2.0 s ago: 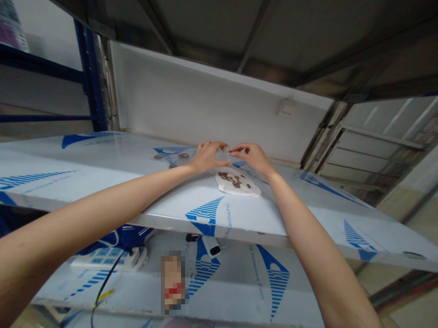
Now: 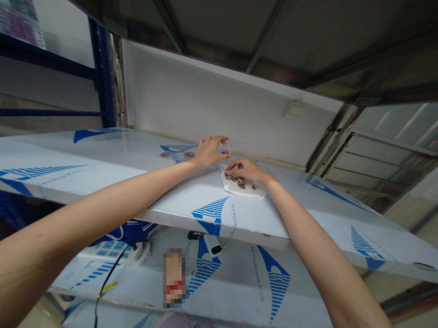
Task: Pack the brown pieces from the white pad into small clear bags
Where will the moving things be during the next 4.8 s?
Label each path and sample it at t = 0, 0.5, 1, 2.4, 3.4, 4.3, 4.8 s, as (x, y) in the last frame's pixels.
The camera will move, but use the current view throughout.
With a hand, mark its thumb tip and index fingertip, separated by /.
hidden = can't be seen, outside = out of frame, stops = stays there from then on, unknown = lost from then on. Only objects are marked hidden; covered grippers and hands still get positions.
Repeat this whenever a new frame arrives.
left hand: (229, 155)/(228, 140) (230, 156)/(227, 143) (230, 158)/(229, 145) (230, 156)/(230, 142) (226, 153)/(225, 139) (233, 161)/(231, 145) (229, 143)/(230, 142)
right hand: (231, 171)/(228, 171) (233, 171)/(231, 171) (237, 153)/(236, 153) (239, 150)/(237, 150) (231, 173)/(229, 174) (233, 150)/(231, 151) (237, 149)/(236, 149)

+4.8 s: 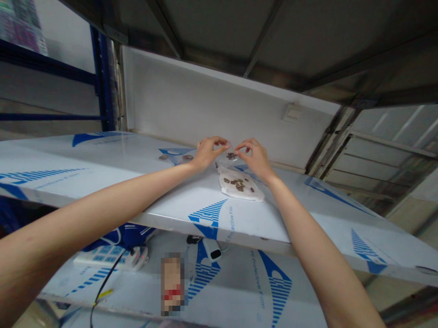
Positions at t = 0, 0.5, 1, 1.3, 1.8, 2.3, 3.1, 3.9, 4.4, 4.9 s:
small clear zip bag: (230, 154) (227, 152) (228, 158) (230, 159) (227, 162) (226, 165) (211, 145) (197, 166) hidden hidden
small clear zip bag: hidden hidden hidden hidden hidden hidden hidden (247, 164) (231, 158) (233, 163)
left hand: (227, 146)/(228, 144) (224, 141)/(224, 141) (223, 143)/(222, 145) (227, 144)/(226, 148) (229, 146)/(230, 152) (233, 150)/(231, 154) (208, 126)/(211, 133) (218, 155)/(214, 161) (229, 154)/(227, 159) (236, 152)/(232, 158)
right hand: (235, 151)/(234, 151) (234, 153)/(234, 148) (238, 150)/(236, 151) (240, 150)/(237, 151) (234, 151)/(232, 153) (232, 153)/(232, 155) (243, 162)/(242, 154) (250, 163)/(247, 162) (234, 155)/(233, 149) (230, 157)/(230, 160)

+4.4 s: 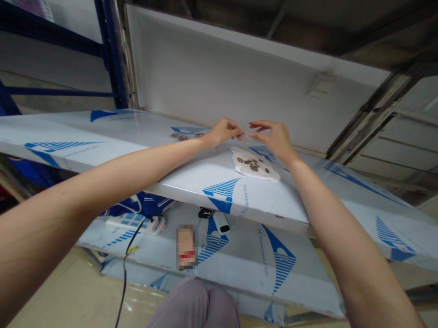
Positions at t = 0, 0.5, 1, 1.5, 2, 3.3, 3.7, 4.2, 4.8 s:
small clear zip bag: (246, 136) (247, 142) (249, 147) (249, 143) (249, 145) (242, 140) (242, 140) (242, 141) (245, 144)
left hand: (243, 131)/(241, 137) (252, 129)/(247, 137) (250, 136)/(248, 140) (249, 136)/(247, 132) (254, 148)/(258, 122) (248, 145)/(246, 130) (249, 146)/(246, 130) (248, 145)/(245, 129) (252, 150)/(251, 136)
right hand: (249, 133)/(248, 126) (245, 134)/(244, 138) (249, 137)/(249, 141) (256, 141)/(255, 142) (252, 138)/(250, 141) (254, 128)/(254, 126) (256, 132)/(253, 132) (248, 162)/(246, 162) (252, 136)/(250, 136)

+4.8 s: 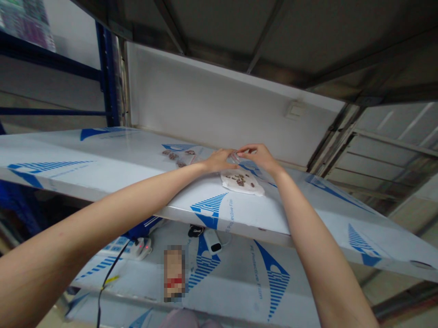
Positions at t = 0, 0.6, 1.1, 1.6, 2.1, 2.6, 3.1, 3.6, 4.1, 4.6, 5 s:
left hand: (239, 167)/(238, 153) (236, 164)/(234, 150) (239, 167)/(239, 155) (235, 163)/(235, 152) (238, 165)/(237, 153) (237, 162)/(236, 150) (237, 164)/(236, 152) (241, 166)/(241, 157) (236, 144)/(236, 147) (235, 143)/(235, 148) (239, 146)/(237, 152)
right hand: (238, 154)/(236, 154) (241, 185)/(238, 183) (240, 154)/(239, 155) (241, 176)/(241, 176) (242, 165)/(242, 166) (248, 167)/(256, 171) (248, 178)/(251, 178) (238, 151)/(236, 158) (245, 148)/(245, 149) (243, 150)/(247, 143) (246, 151)/(254, 143)

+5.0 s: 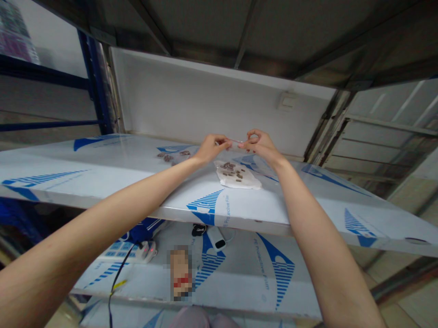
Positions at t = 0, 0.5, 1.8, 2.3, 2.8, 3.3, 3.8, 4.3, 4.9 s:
small clear zip bag: (231, 155) (232, 157) (234, 144) (237, 146) (235, 146) (233, 149) (227, 140) (193, 159) (182, 159)
left hand: (232, 142)/(230, 149) (233, 142)/(233, 147) (234, 151)/(235, 146) (234, 157)/(237, 160) (235, 165)/(237, 164) (237, 163)/(235, 168) (224, 149)/(225, 154) (196, 153)/(194, 152) (232, 151)/(231, 156)
right hand: (238, 146)/(246, 137) (235, 146)/(245, 138) (246, 138)/(253, 132) (250, 139)/(256, 133) (248, 139)/(253, 132) (244, 140)/(249, 134) (246, 144)/(249, 140) unknown

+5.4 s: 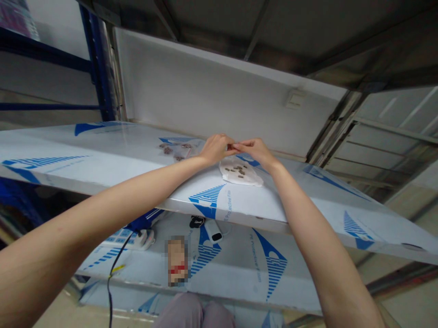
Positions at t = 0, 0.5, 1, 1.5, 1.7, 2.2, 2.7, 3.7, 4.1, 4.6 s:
small clear zip bag: (231, 153) (235, 158) (235, 155) (238, 153) (239, 152) (240, 151) (238, 146) (233, 149) (228, 140) (228, 142)
left hand: (238, 150)/(234, 150) (235, 150)/(234, 153) (237, 149)/(234, 150) (237, 148)/(235, 150) (231, 146)/(231, 149) (237, 155)/(242, 144) (238, 153)/(239, 138) (236, 157)/(236, 143) (232, 147)/(230, 133) (231, 149)/(229, 136)
right hand: (233, 145)/(234, 151) (233, 150)/(235, 154) (232, 146)/(233, 152) (237, 148)/(238, 154) (244, 151)/(244, 155) (247, 152)/(245, 157) (243, 142)/(242, 151) (242, 144)/(242, 145) (238, 146)/(238, 148) (231, 164)/(231, 165)

